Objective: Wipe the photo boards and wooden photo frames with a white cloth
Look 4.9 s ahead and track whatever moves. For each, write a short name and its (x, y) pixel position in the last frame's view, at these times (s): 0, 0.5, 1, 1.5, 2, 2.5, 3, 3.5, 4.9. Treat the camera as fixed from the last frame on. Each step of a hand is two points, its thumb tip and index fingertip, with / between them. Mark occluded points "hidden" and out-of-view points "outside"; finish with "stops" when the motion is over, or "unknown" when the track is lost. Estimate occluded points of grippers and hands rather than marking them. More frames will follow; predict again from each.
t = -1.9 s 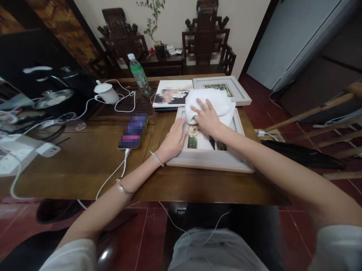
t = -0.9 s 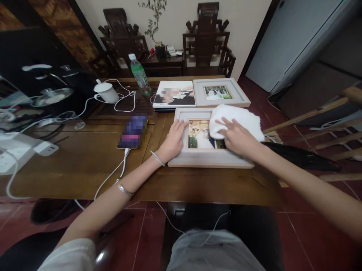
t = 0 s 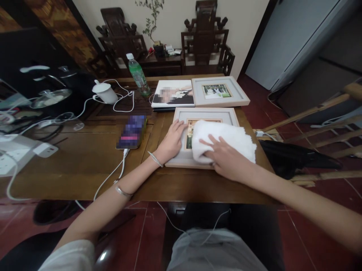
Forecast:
white cloth: (223, 142) (224, 114) (224, 150) (228, 115) (221, 145) (222, 123) (221, 140) (223, 125) (206, 139)
left hand: (177, 139)/(190, 126) (177, 138)/(189, 126) (178, 138)/(190, 128) (177, 138)/(190, 129) (177, 138)/(190, 129) (177, 138)/(191, 130) (178, 138)/(191, 130) (177, 139)/(190, 130) (181, 123)/(186, 118)
right hand: (219, 160)/(204, 156) (221, 128)/(210, 130) (222, 170)/(205, 165) (220, 131)/(210, 127) (215, 163)/(199, 157) (215, 139)/(203, 135) (218, 158)/(202, 153) (213, 142)/(204, 139) (192, 157)/(184, 154)

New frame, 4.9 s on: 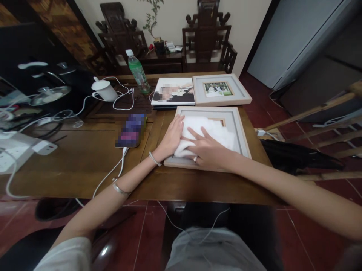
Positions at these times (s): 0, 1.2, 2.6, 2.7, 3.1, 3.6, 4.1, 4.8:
white cloth: (206, 138) (210, 147) (247, 144) (245, 136) (233, 109) (223, 148) (224, 124) (227, 114)
left hand: (181, 122)/(186, 116) (181, 121)/(184, 117) (184, 133)/(189, 126) (184, 133)/(189, 126) (184, 133)/(189, 126) (184, 133)/(188, 125) (188, 135)/(189, 126) (188, 136)/(189, 126)
right hand: (192, 156)/(184, 153) (198, 167)/(188, 165) (235, 164)/(226, 160) (233, 154)/(225, 150) (216, 123)/(213, 119) (214, 168)/(201, 165) (210, 140)/(204, 135) (222, 132)/(210, 128)

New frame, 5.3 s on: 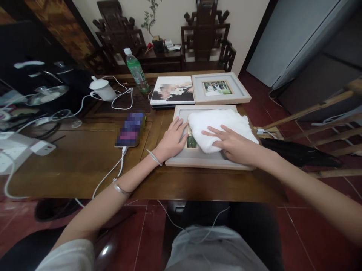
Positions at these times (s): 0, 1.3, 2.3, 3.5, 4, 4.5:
white cloth: (221, 130) (221, 130) (230, 120) (229, 128) (227, 124) (227, 138)
right hand: (227, 147)/(209, 148) (228, 145)/(210, 146) (228, 140)/(214, 139) (224, 145)/(211, 142) (226, 141)/(212, 139) (226, 157)/(211, 154)

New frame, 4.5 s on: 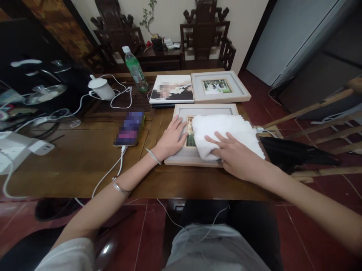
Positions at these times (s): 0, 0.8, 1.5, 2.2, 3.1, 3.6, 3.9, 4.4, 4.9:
white cloth: (226, 137) (223, 125) (220, 151) (226, 137) (221, 138) (222, 125) (220, 138) (219, 123) (217, 138)
right hand: (226, 156)/(211, 153) (221, 142)/(208, 139) (225, 166)/(209, 171) (225, 153)/(210, 152) (225, 157)/(207, 156) (220, 144)/(207, 142) (220, 158)/(205, 156) (216, 139)/(205, 137) (217, 153)/(204, 153)

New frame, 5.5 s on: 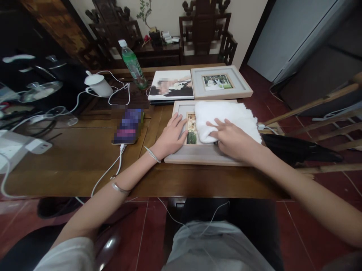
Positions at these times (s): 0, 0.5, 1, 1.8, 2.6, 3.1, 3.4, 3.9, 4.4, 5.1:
white cloth: (227, 123) (219, 132) (220, 141) (227, 149) (215, 133) (215, 133) (215, 133) (219, 117) (219, 158) (224, 122)
right hand: (221, 140)/(209, 138) (225, 147)/(209, 149) (220, 158)/(205, 158) (223, 168)/(207, 167) (215, 152)/(197, 148) (215, 153)/(197, 149) (214, 153)/(197, 150) (216, 135)/(201, 131) (216, 179)/(196, 175) (224, 140)/(206, 140)

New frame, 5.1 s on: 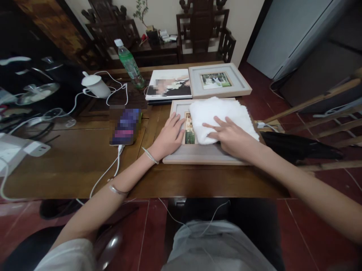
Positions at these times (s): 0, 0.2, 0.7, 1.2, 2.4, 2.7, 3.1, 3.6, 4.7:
white cloth: (222, 121) (224, 146) (213, 136) (229, 154) (233, 127) (237, 105) (241, 155) (221, 121) (220, 130)
right hand: (223, 139)/(205, 139) (222, 169)/(201, 162) (204, 157)/(189, 154) (228, 176)/(220, 181) (233, 145)/(216, 142) (237, 124)/(219, 118) (244, 184)/(220, 175) (215, 139)/(200, 136) (222, 148)/(204, 146)

